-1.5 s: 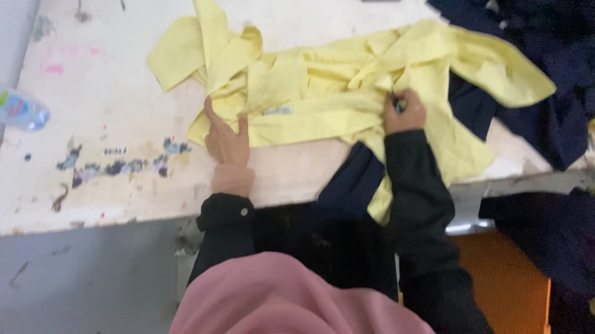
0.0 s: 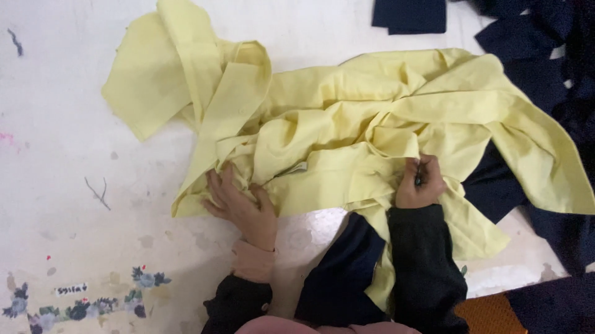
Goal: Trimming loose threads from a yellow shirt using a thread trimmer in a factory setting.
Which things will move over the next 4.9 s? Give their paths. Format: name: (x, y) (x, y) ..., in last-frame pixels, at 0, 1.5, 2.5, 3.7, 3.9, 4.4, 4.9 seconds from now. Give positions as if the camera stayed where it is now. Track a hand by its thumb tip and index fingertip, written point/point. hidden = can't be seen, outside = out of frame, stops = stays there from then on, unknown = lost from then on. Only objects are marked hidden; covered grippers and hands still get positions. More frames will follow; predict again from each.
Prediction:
yellow shirt: (339, 130) outside (311, 333) outside outside outside outside
black and teal thread trimmer: (419, 173) hidden outside outside outside outside outside
left hand: (252, 189)/(229, 167) outside outside outside outside outside outside

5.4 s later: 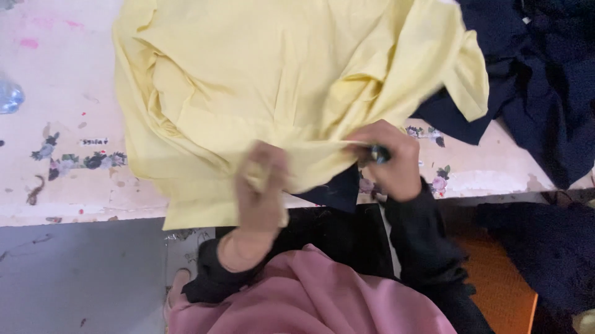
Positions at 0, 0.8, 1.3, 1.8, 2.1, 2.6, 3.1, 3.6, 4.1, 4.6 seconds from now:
yellow shirt: (288, 88) (266, 78) (267, 87) (247, 98) (253, 99) (255, 94) (308, 99) (282, 133) (274, 97) (273, 81)
black and teal thread trimmer: (374, 153) (480, 125) (492, 129) (374, 152) (411, 160) (413, 174) (412, 151) (411, 133) (296, 114) (309, 103)
left hand: (285, 155)/(292, 166) (192, 182)/(155, 165) (148, 114)/(148, 143) (297, 150)/(304, 142) (290, 138)/(279, 130) (356, 171)/(350, 170) (134, 167)/(136, 174) (206, 173)/(195, 159) (262, 135)/(252, 123) (281, 136)/(266, 138)
right hand: (349, 160)/(362, 140) (456, 101)/(461, 90) (465, 130)/(471, 143) (348, 154)/(345, 144) (379, 154)/(378, 160) (383, 153)/(382, 140) (552, 181)/(561, 168) (388, 120)/(388, 114) (278, 119)/(279, 112) (285, 100)/(282, 97)

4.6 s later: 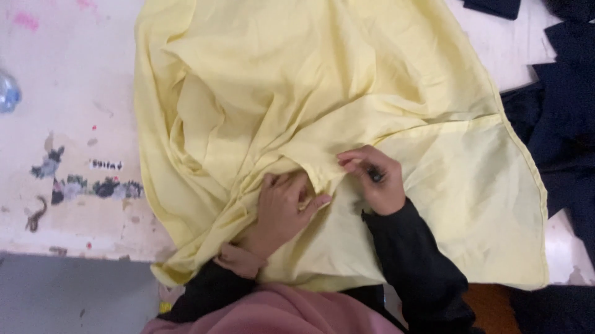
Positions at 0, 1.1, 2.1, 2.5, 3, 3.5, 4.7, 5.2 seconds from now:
yellow shirt: (330, 130) (342, 238) (339, 236) (343, 233) (345, 241) (348, 242) (351, 235) (353, 216)
black and teal thread trimmer: (374, 173) (414, 331) (403, 333) (389, 326) outside outside (409, 313) (473, 286)
left hand: (329, 198)/(308, 191) (353, 315)/(367, 310) outside/(358, 298) outside/(359, 296) (349, 331)/(364, 298) outside/(357, 294) (346, 318)/(354, 280) (285, 246)/(292, 260)
right hand: (343, 160)/(340, 156) (380, 319)/(381, 324) (383, 331)/(394, 304) (375, 320)/(383, 304) (359, 320)/(365, 318) outside (383, 286)/(394, 278) (462, 255)/(470, 260)

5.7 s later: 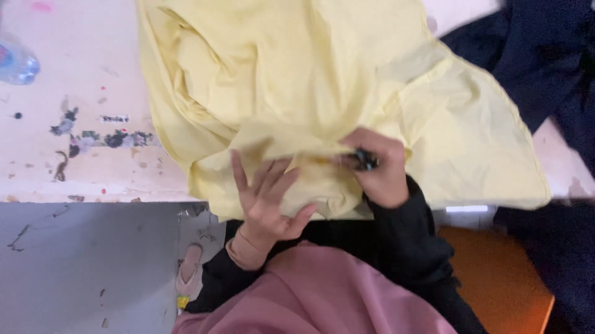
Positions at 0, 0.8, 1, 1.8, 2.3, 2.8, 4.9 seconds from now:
yellow shirt: (330, 107) (325, 100) (324, 102) (326, 107) (327, 110) (320, 115) (322, 131)
black and teal thread trimmer: (363, 161) (376, 172) (393, 163) (372, 171) (475, 130) (513, 176) hidden
left hand: (311, 195)/(298, 166) (327, 168)/(329, 169) (328, 169)/(331, 174) (329, 170)/(335, 172) (299, 170)/(289, 156) (135, 144)/(118, 136) (118, 142)/(121, 129)
right hand: (329, 154)/(336, 144) (333, 175)/(335, 153) (343, 157)/(344, 156) (349, 175)/(350, 163) (425, 115)/(428, 120) (488, 142)/(480, 160) unknown

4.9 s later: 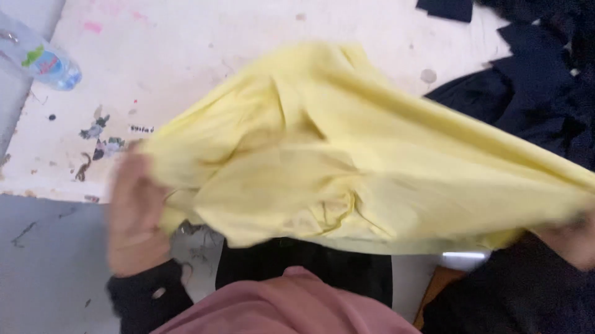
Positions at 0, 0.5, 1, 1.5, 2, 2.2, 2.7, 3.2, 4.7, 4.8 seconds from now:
yellow shirt: (339, 162) (368, 141) (391, 124) (383, 137) (381, 141) (380, 146) (378, 151) (392, 159) stops
black and teal thread trimmer: hidden hidden outside (348, 213) (334, 230) (339, 230) (369, 217) (436, 196) (440, 220) (445, 254)

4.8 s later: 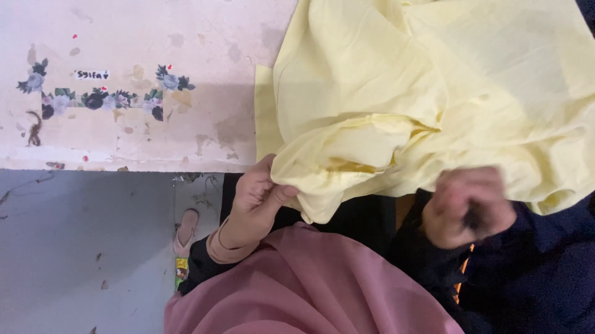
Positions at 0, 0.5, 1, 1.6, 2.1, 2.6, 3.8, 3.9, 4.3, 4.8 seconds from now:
yellow shirt: (418, 107) (426, 106) (434, 107) (392, 100) (365, 94) (366, 97) outside outside (331, 103) (321, 103)
black and teal thread trimmer: (474, 217) (430, 204) (388, 199) (492, 178) (574, 122) (542, 138) hidden hidden hidden (376, 155)
left hand: (298, 187)/(303, 178) (309, 189)/(322, 189) (300, 188)/(310, 189) (110, 148)/(80, 135) (231, 123)/(222, 117) (219, 109)/(183, 76) unknown
right hand: (429, 181)/(434, 169) (391, 209)/(382, 199) (371, 204)/(378, 175) (484, 161)/(495, 155) (568, 104)/(582, 103) (534, 133)/(547, 113) unknown

